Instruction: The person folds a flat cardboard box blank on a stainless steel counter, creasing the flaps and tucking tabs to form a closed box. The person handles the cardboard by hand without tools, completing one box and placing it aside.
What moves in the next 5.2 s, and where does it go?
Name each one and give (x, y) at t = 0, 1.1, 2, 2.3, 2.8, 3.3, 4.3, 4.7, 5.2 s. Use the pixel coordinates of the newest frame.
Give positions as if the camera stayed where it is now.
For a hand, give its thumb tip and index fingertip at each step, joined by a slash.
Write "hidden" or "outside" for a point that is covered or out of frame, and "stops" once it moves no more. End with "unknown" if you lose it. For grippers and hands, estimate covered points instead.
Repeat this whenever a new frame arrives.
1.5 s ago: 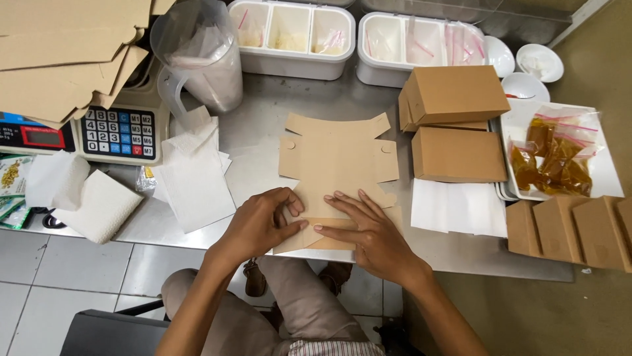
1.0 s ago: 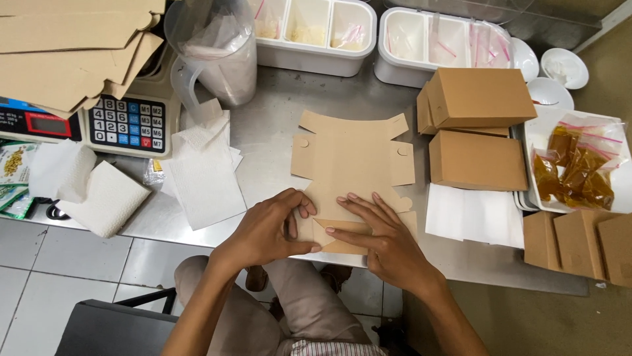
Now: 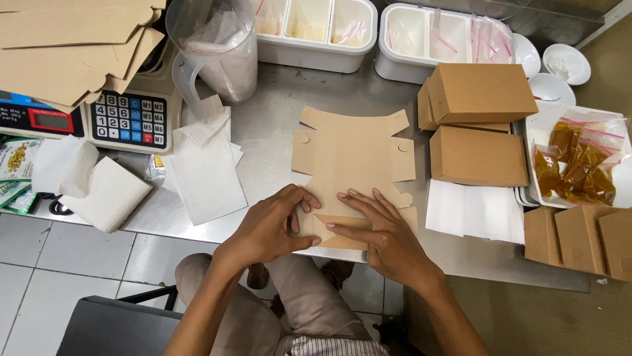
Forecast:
brown cardboard box blank: (353, 178) (353, 179) (352, 199) (349, 195) (349, 198) (346, 192) (322, 177) (318, 176) (310, 170)
left hand: (312, 243)/(315, 210) (311, 224)/(312, 206) (295, 253)/(316, 258) (306, 246)/(307, 219) (317, 269)/(315, 264) (308, 256)/(310, 251) (304, 246)/(302, 234) (302, 251)/(306, 204) (314, 238)/(306, 213)
right hand: (371, 229)/(328, 231) (372, 230)/(327, 230) (412, 265)/(391, 265) (405, 258)/(400, 227) (393, 262)/(383, 254) (388, 265)/(385, 260) (368, 233)/(366, 228) (378, 227)/(356, 200) (375, 208)/(364, 186)

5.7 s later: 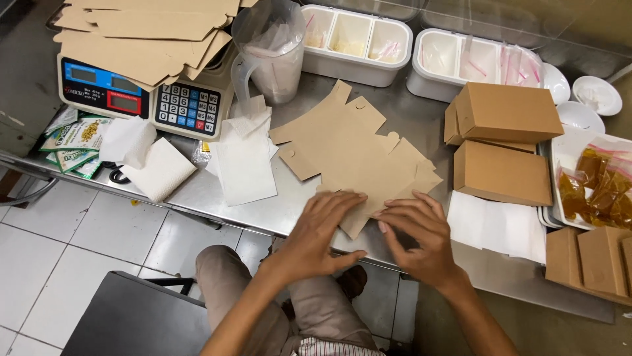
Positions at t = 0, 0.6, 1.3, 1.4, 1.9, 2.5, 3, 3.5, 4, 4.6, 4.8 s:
brown cardboard box blank: (354, 161) (346, 165) (341, 154) (340, 154) (336, 154) (336, 154) (339, 155) (340, 156) (338, 156) (331, 156) (330, 155)
left hand: (365, 256)/(366, 200) (350, 209)/(353, 205) (357, 181)/(358, 176) (354, 178)/(356, 175) (355, 187)/(356, 181) (358, 193)/(362, 187) (359, 197)/(365, 193) (362, 200)/(367, 195) (362, 199)/(367, 194) (362, 199)/(366, 191) (359, 197)/(365, 190)
right hand: (381, 223)/(375, 220) (387, 215)/(381, 218) (380, 180)/(386, 178) (374, 174)/(376, 169) (372, 190)/(367, 188) (371, 199)/(365, 187) (372, 205)/(358, 182) (373, 208)/(354, 183) (371, 205)/(357, 181) (368, 205)/(369, 204) (366, 202)/(365, 200)

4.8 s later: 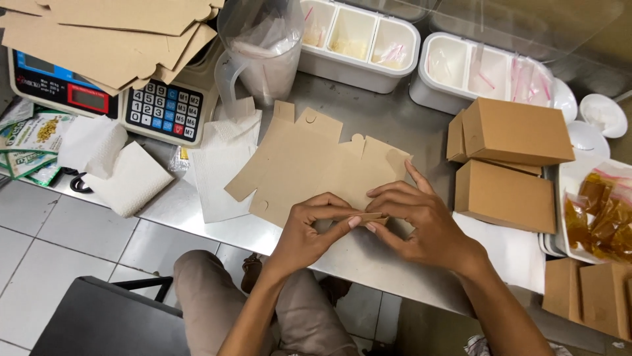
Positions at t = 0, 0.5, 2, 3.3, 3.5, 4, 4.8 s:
brown cardboard box blank: (329, 172) (330, 173) (388, 167) (332, 201) (335, 197) (340, 188) (345, 184)
left hand: (360, 223)/(366, 214) (363, 227)/(369, 217) (289, 203)/(295, 198) (304, 256)/(292, 258) (299, 246)/(290, 237) (303, 250)/(310, 223) (312, 236)/(308, 216)
right hand: (367, 227)/(365, 225) (363, 232)/(371, 226) (413, 215)/(425, 222) (314, 240)/(315, 245) (317, 232)/(314, 234) (321, 230)/(318, 238) (322, 228)/(315, 225)

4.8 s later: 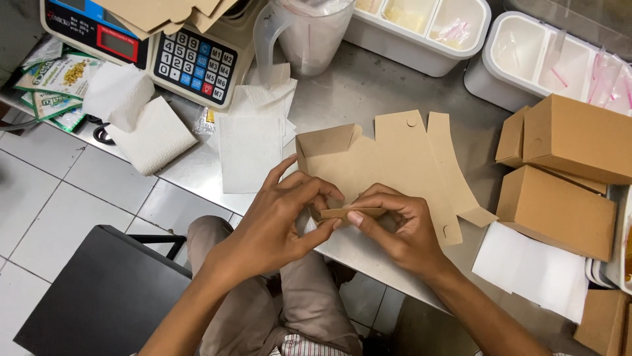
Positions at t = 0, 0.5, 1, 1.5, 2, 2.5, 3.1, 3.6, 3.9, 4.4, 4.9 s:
brown cardboard box blank: (385, 173) (392, 174) (383, 148) (407, 138) (413, 129) (353, 101) (385, 92) (395, 94) (391, 96) (386, 94) (385, 102)
left hand: (341, 224)/(339, 202) (341, 228)/(339, 210) (326, 192)/(323, 175) (348, 205)/(354, 194) (388, 207)/(396, 186) (384, 162)/(389, 157) (415, 165)/(420, 149) (406, 165)/(408, 149) (408, 170)/(405, 157) (406, 164)/(403, 150) (403, 165)/(395, 145)
right hand: (351, 216)/(343, 212) (347, 220)/(343, 215) (438, 232)/(428, 234) (435, 170)/(435, 144) (400, 181)/(416, 158) (416, 170)/(417, 169) (423, 160)/(424, 158) (434, 159)/(426, 162) (436, 163)/(440, 170) (416, 163)/(428, 167) (415, 169)/(429, 173)

